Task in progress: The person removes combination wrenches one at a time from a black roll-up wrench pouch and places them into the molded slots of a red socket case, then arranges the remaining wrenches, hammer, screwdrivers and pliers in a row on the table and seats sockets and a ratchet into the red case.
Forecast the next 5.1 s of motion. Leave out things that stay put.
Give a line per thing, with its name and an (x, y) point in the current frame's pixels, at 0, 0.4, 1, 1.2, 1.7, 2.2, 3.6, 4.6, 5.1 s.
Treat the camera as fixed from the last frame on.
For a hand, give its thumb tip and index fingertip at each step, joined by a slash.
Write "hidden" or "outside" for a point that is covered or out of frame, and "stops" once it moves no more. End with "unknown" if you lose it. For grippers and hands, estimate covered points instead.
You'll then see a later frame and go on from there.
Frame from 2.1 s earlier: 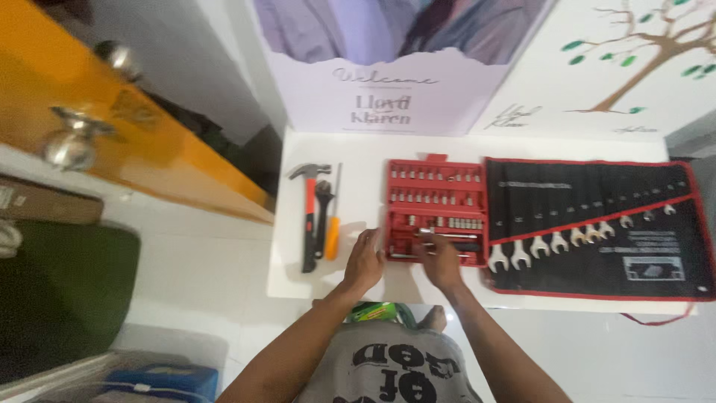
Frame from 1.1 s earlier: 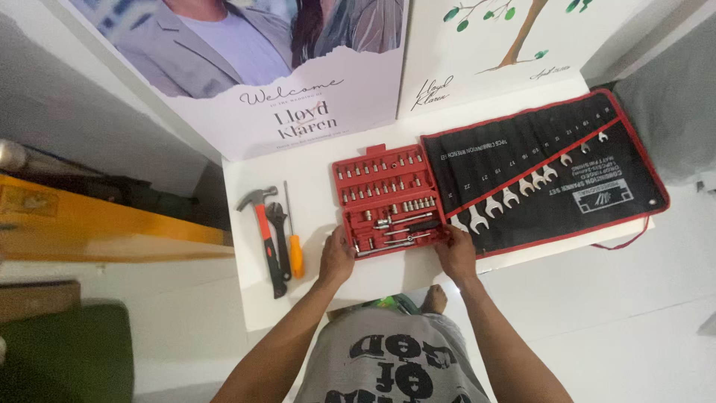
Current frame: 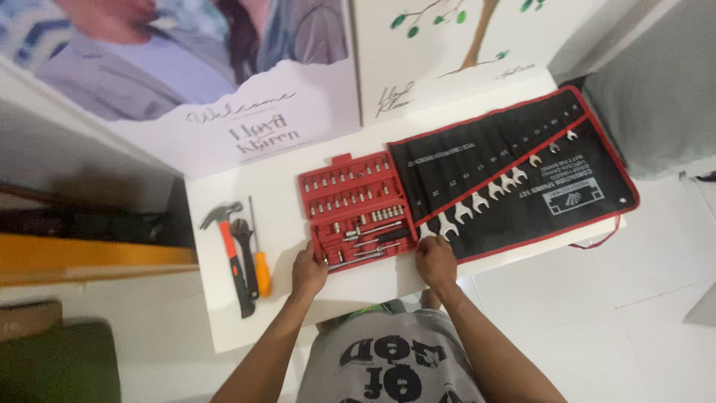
smallest silver combination wrench: (572, 134) (572, 134) (572, 134) (572, 134) (566, 133) (543, 165) (311, 240) (265, 237) (265, 237)
small silver combination wrench: (554, 148) (554, 148) (554, 148) (554, 148) (554, 148) (554, 148) (554, 148) (541, 147) (512, 147)
left hand: (324, 257)/(318, 245) (316, 262)/(307, 243) (365, 240)/(362, 212) (409, 221)/(406, 196) (458, 226)/(460, 206) (466, 239)/(465, 225) (320, 256)/(314, 253) (313, 213)/(295, 208) (506, 166)/(511, 168)
right hand: (420, 249)/(420, 246) (408, 259)/(416, 253) (525, 173)/(529, 172) (583, 141)/(582, 137) (569, 132)/(581, 129) (551, 182)/(548, 181) (557, 160)/(564, 143) (538, 158)/(545, 165) (527, 176)/(522, 182)

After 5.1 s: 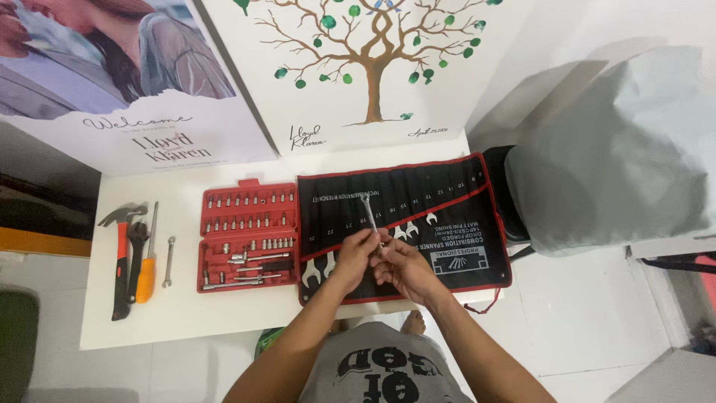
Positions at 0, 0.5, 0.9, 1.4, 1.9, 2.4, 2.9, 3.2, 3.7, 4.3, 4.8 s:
small silver combination wrench: (371, 219) (355, 226) (301, 224) (156, 256) (173, 255) (169, 258) (155, 261) stops
silver combination wrench: (431, 218) (431, 218) (431, 218) (431, 218) (419, 213) (416, 228) (399, 224) (361, 233) (364, 219) (273, 217) (141, 250)
black roll-up wrench pouch with red trim: (402, 232) (402, 232) (402, 232) (402, 232) (402, 232) (402, 232) (402, 232) (362, 233) (389, 230) stops
left hand: (376, 234)/(386, 235) (363, 239)/(370, 234) (315, 241)/(320, 234) (174, 265)/(169, 269) (183, 264)/(176, 268) (176, 264)/(169, 269) (225, 234)/(224, 233) (356, 231)/(362, 237) (381, 232)/(383, 226) (314, 229)/(316, 219) (179, 259)/(177, 255)
right hand: (388, 248)/(383, 253) (373, 242)/(372, 234) (353, 239)/(346, 231) (429, 220)/(437, 213) (421, 217)/(432, 214) (425, 250)/(425, 251) (409, 240)/(405, 242) (376, 253)/(374, 256) (383, 252)/(379, 254) (348, 250)/(347, 246) (404, 228)/(410, 224)

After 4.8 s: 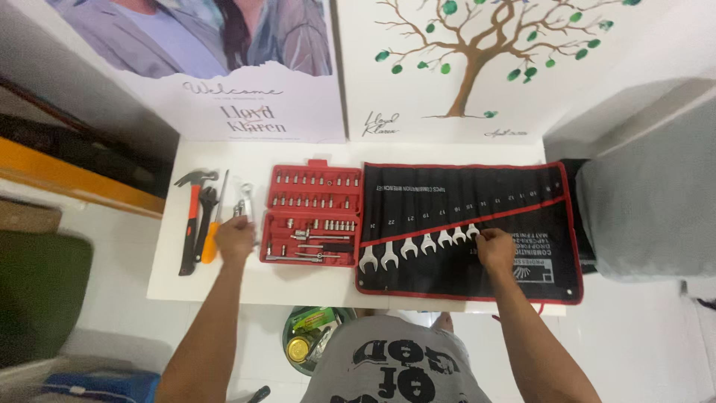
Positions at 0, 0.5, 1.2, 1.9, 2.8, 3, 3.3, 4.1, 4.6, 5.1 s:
silver combination wrench: (473, 231) (473, 231) (478, 241) (449, 233) (361, 199) (306, 195) (237, 209) (240, 211) stops
silver combination wrench: (459, 234) (459, 234) (459, 234) (459, 234) (459, 234) (459, 234) (453, 232) (461, 247) (412, 234) (382, 227)
left hand: (252, 224)/(250, 220) (243, 230)/(239, 227) (253, 211)/(253, 208) (444, 257)/(449, 255) (358, 220)/(363, 216) (307, 216)/(309, 208) (245, 225)/(243, 228) (240, 226)/(233, 225) (274, 205)/(272, 195) (384, 245)/(388, 233)
right hand: (477, 234)/(483, 231) (468, 231)/(480, 227) (480, 254)/(478, 261) (441, 274)/(436, 274) (466, 242)/(469, 237) (460, 234)/(466, 228) (451, 230)/(461, 229) (462, 268)/(465, 268) (415, 267)/(418, 270) (382, 262)/(381, 259)

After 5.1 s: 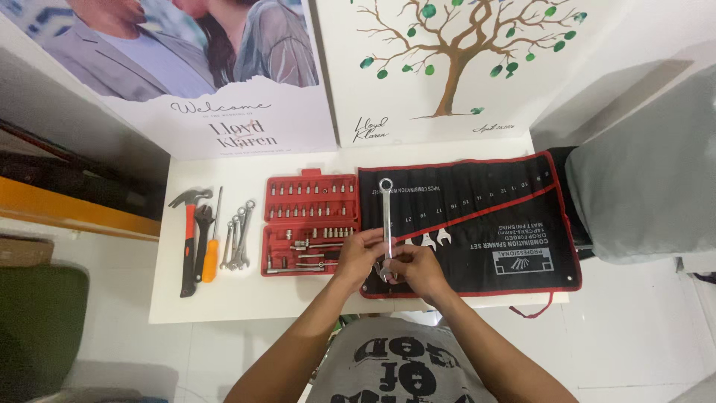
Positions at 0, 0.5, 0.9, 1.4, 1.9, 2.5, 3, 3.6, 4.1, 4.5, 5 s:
silver combination wrench: (387, 227) (394, 231) (360, 219) (238, 225) (250, 236) (263, 229) stops
silver combination wrench: (443, 236) (443, 236) (443, 236) (443, 234) (442, 233) (449, 239) (444, 273) (405, 220) (406, 219) (405, 219) (383, 209)
left hand: (388, 246)/(390, 234) (389, 250)/(391, 237) (354, 239)/(357, 228) (242, 236)/(240, 232) (247, 246)/(249, 243) (263, 229)/(261, 224) (376, 261)/(379, 263) (400, 239)/(408, 229) (402, 241)/(409, 230) (400, 240)/(404, 230) (377, 229)/(384, 218)
right hand: (387, 263)/(386, 260) (393, 262)/(392, 265) (419, 249)/(421, 245) (441, 235)/(449, 230) (439, 237)/(448, 231) (448, 248)/(451, 245) (451, 293)/(450, 297) (400, 261)/(399, 260) (404, 260)/(395, 259) (400, 260)/(394, 260) (408, 261)/(406, 253)

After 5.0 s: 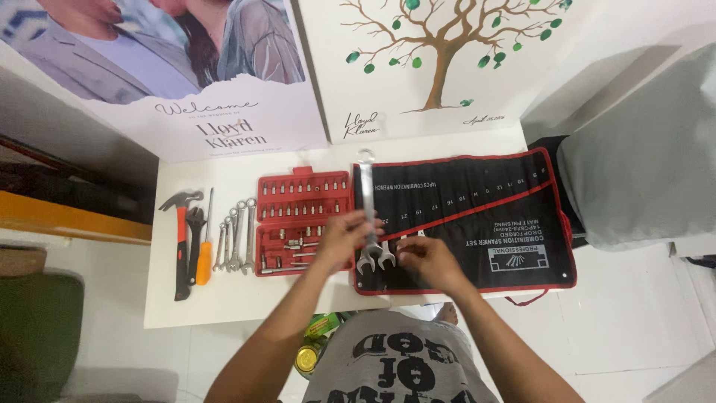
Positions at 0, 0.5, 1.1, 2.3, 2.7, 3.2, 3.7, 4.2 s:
silver combination wrench: (368, 206) (230, 219) (233, 229) (241, 230) stops
large silver combination wrench: (421, 234) (421, 234) (414, 232) (433, 264) (408, 220) (384, 222) (382, 222) (363, 222)
left hand: (369, 226)/(375, 214) (235, 232)/(236, 228) (231, 245)/(234, 242) (242, 232)/(231, 227) (372, 228)/(378, 221) (383, 233)/(391, 218) (382, 236)/(388, 219) (369, 238)/(374, 221)
right hand: (401, 257)/(398, 248) (437, 238)/(440, 230) (413, 234)/(424, 233) (441, 287)/(447, 285) (407, 260)/(408, 256) (388, 257)/(387, 258) stops

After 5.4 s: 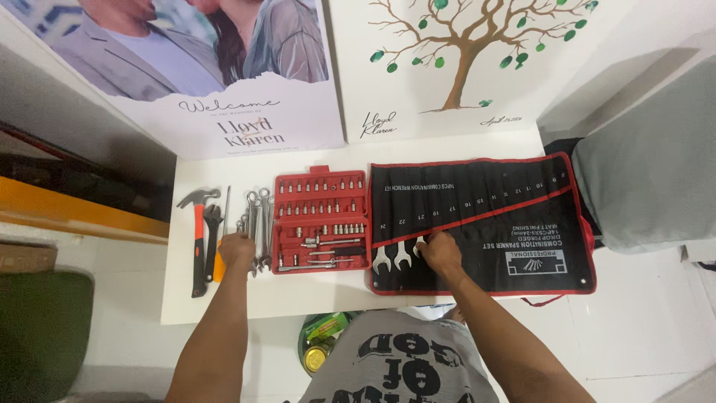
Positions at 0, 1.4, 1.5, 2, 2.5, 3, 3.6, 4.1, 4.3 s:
large silver combination wrench: (421, 245) (430, 272) (436, 261) (416, 212) (409, 214) (402, 214) (235, 218) (245, 230) (246, 230)
left hand: (245, 240)/(248, 237) (412, 253)/(417, 263) (418, 247)/(426, 258) (410, 236)/(416, 217) (408, 237)/(410, 222) (400, 236)/(402, 220) (240, 234)/(238, 226) (237, 240)/(239, 234) (239, 241)/(240, 237)
right hand: (419, 245)/(429, 242) (431, 294)/(438, 307) (432, 293)/(439, 305) (412, 262)/(413, 259) (405, 260)/(401, 261) (403, 264)/(402, 257) (425, 254)/(431, 246) (409, 248)/(419, 244) (403, 251)/(414, 250)

